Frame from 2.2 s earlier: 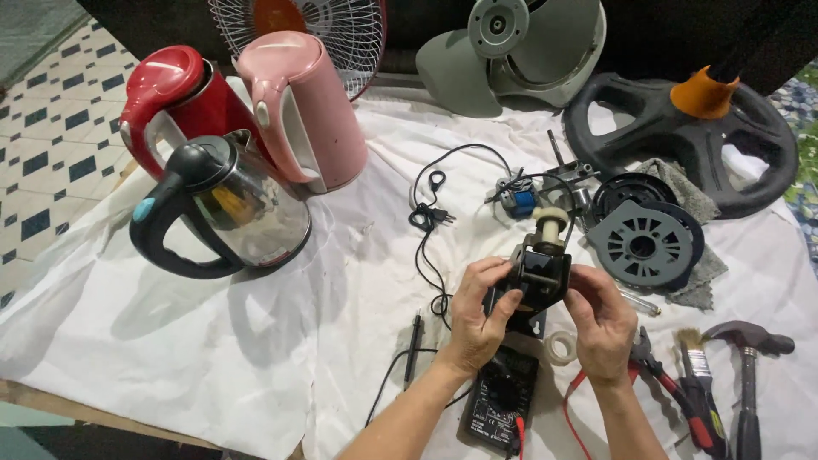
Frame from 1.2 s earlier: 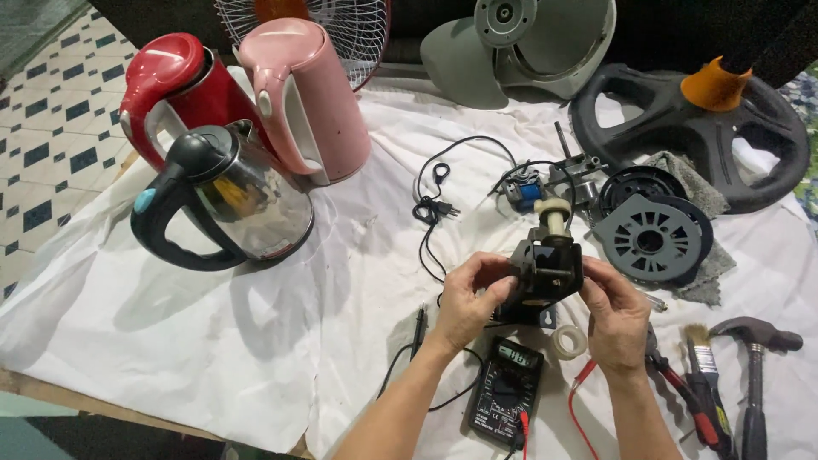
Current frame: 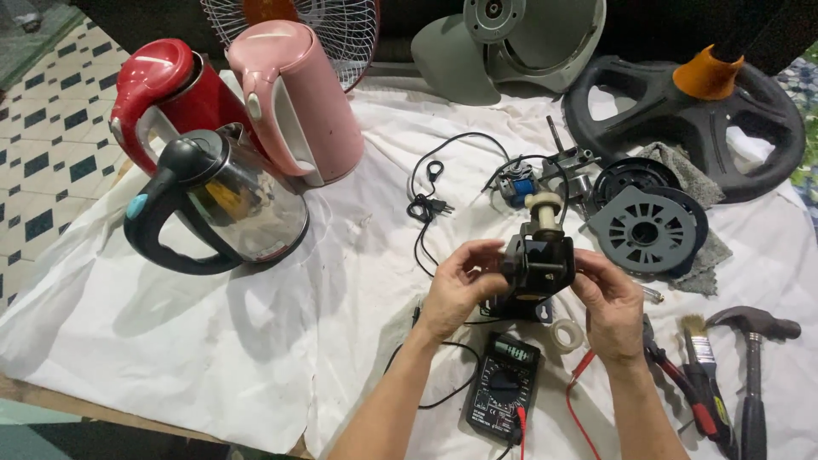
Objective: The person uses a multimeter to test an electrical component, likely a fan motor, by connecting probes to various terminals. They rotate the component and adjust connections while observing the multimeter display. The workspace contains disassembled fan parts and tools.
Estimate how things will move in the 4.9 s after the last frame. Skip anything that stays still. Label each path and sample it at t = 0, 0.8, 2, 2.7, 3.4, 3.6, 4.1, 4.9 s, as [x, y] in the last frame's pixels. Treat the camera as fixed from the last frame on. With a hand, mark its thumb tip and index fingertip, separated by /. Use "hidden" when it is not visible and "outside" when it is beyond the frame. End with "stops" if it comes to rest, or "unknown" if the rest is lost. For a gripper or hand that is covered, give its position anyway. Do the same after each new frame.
left hand: [516, 284]/[503, 242] [509, 278]/[494, 250] [503, 273]/[500, 265] [512, 292]/[505, 259] [510, 280]/[509, 266] [493, 263]/[497, 256] [510, 287]/[502, 257] [505, 265]/[503, 288]

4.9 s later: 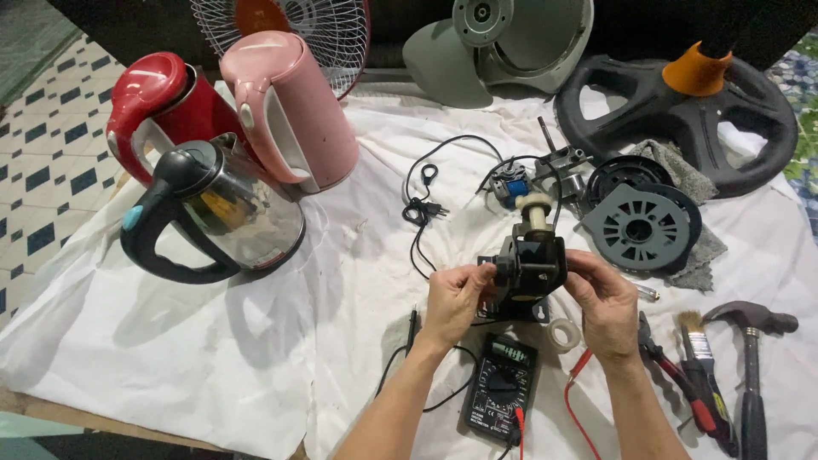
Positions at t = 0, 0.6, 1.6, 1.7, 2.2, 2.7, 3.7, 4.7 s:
left hand: [499, 267]/[498, 290] [499, 270]/[497, 283] [500, 277]/[496, 259] [501, 276]/[493, 254] [503, 275]/[499, 271] [507, 283]/[500, 265] [510, 291]/[504, 259] [507, 286]/[501, 251]

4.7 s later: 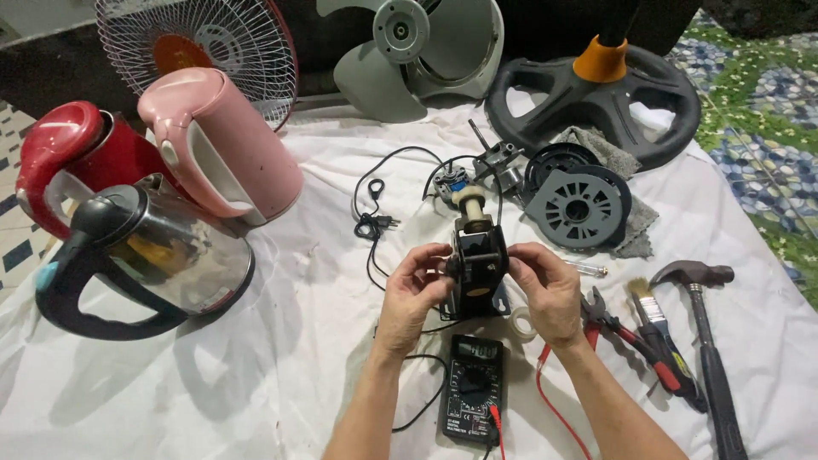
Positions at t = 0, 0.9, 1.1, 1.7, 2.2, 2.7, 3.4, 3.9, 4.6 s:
left hand: [457, 285]/[446, 251] [466, 288]/[448, 249] [447, 269]/[448, 271] [465, 288]/[446, 253] [464, 290]/[437, 246] [447, 272]/[441, 260] [456, 277]/[452, 268] [460, 276]/[455, 262] [460, 261]/[456, 258]

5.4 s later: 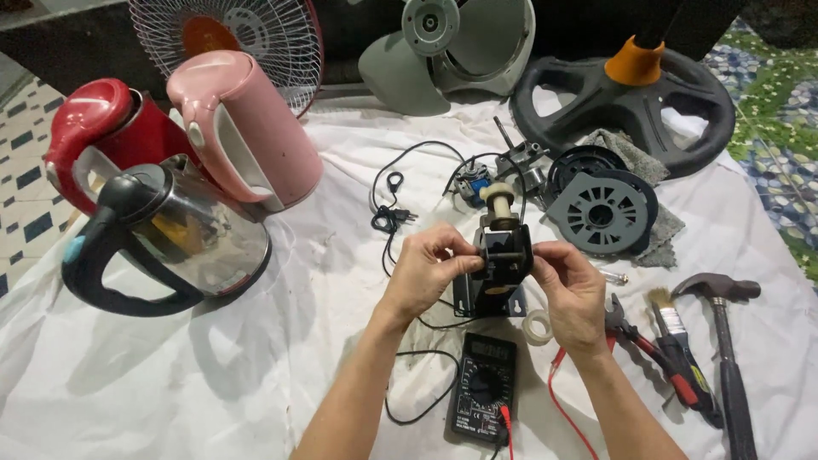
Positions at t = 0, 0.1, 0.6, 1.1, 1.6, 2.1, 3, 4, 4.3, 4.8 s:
red and black handled pliers: [630, 336] [630, 336] [630, 336] [611, 336] [617, 338] [645, 325] [504, 325] [580, 330] [620, 302] [633, 313]
black multimeter probe: [385, 353] [385, 353] [385, 353] [385, 353] [385, 353] [385, 353] [385, 353] [385, 353] [385, 353] [372, 371]
left hand: [487, 263]/[478, 252] [485, 262]/[478, 254] [462, 252]/[458, 243] [458, 249]/[456, 250] [508, 291]/[481, 245] [488, 286]/[468, 244] [475, 284]/[470, 273] [461, 281]/[451, 263] [417, 306]/[413, 306] [372, 350]/[396, 355]
right hand: [531, 258]/[527, 247] [530, 256]/[526, 246] [619, 247]/[618, 237] [583, 340]/[607, 298] [592, 359]/[629, 324] [644, 349]/[659, 316] [526, 364]/[517, 299] [596, 360]/[591, 313] [606, 313]/[634, 276] [590, 353]/[573, 333]

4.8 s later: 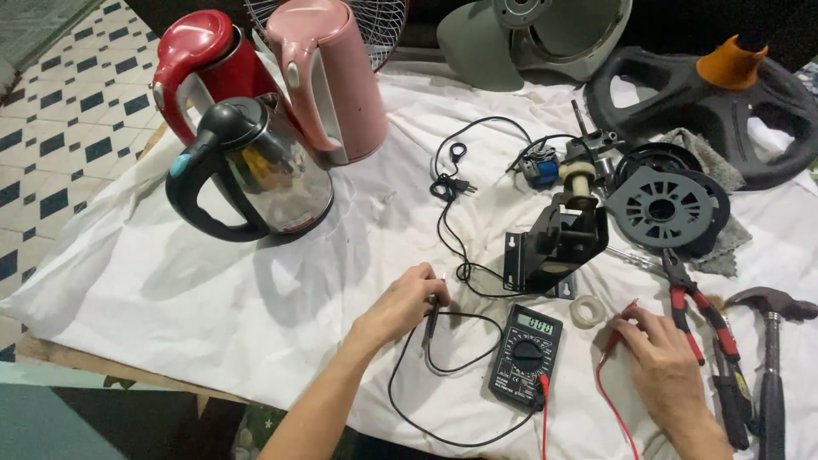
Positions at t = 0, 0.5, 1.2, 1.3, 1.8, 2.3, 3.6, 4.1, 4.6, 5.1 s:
black multimeter probe: [432, 317] [449, 243] [490, 227] [491, 226] [498, 229] [502, 229] [506, 183] [499, 199] [496, 214] [495, 214]
red multimeter probe: [620, 328] [731, 287] [649, 228] [648, 228] [663, 232] [666, 229] [668, 191] [657, 216] [645, 234] [642, 232]
left hand: [424, 302]/[445, 311] [469, 246]/[470, 243] [507, 224]/[508, 228] [500, 223]/[503, 228] [511, 227]/[512, 231] [510, 226]/[513, 232] [516, 175]/[515, 187] [510, 192]/[509, 204] [508, 206]/[506, 214] [512, 217]/[510, 222]
right hand: [631, 342]/[618, 321] [721, 288]/[722, 283] [646, 231]/[643, 227] [639, 231]/[632, 230] [664, 232]/[644, 233] [658, 230]/[641, 231] [677, 187]/[640, 201] [660, 213]/[636, 218] [644, 230]/[626, 237] [636, 230]/[620, 237]

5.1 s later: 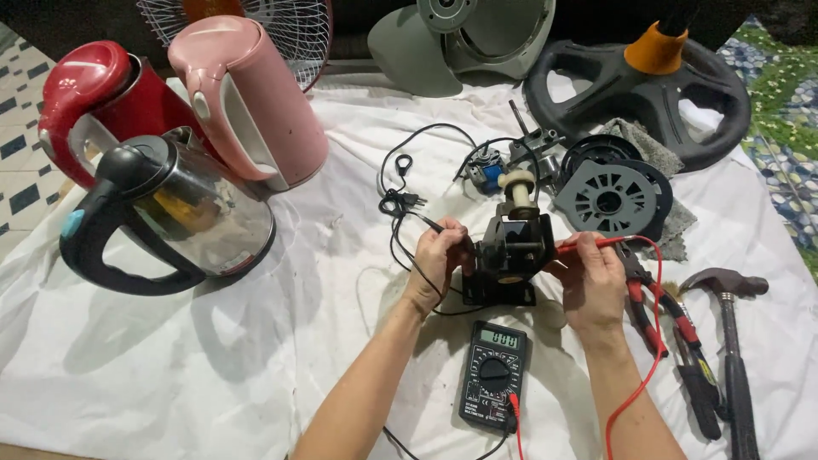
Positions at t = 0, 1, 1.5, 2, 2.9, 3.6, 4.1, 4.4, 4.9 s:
red multimeter probe: [591, 244] [594, 250] [597, 249] [605, 286] [567, 280] [598, 285] [602, 263] stops
left hand: [464, 232]/[463, 238] [458, 219]/[458, 227] [456, 210]/[460, 221] [456, 211]/[457, 223] stops
right hand: [588, 233]/[574, 241] [602, 233]/[580, 247] [607, 236]/[587, 244] [604, 274]/[595, 283] [564, 272]/[553, 270] [600, 271]/[587, 280] [606, 251]/[591, 257] [608, 251]/[593, 256] [600, 251]/[585, 252]

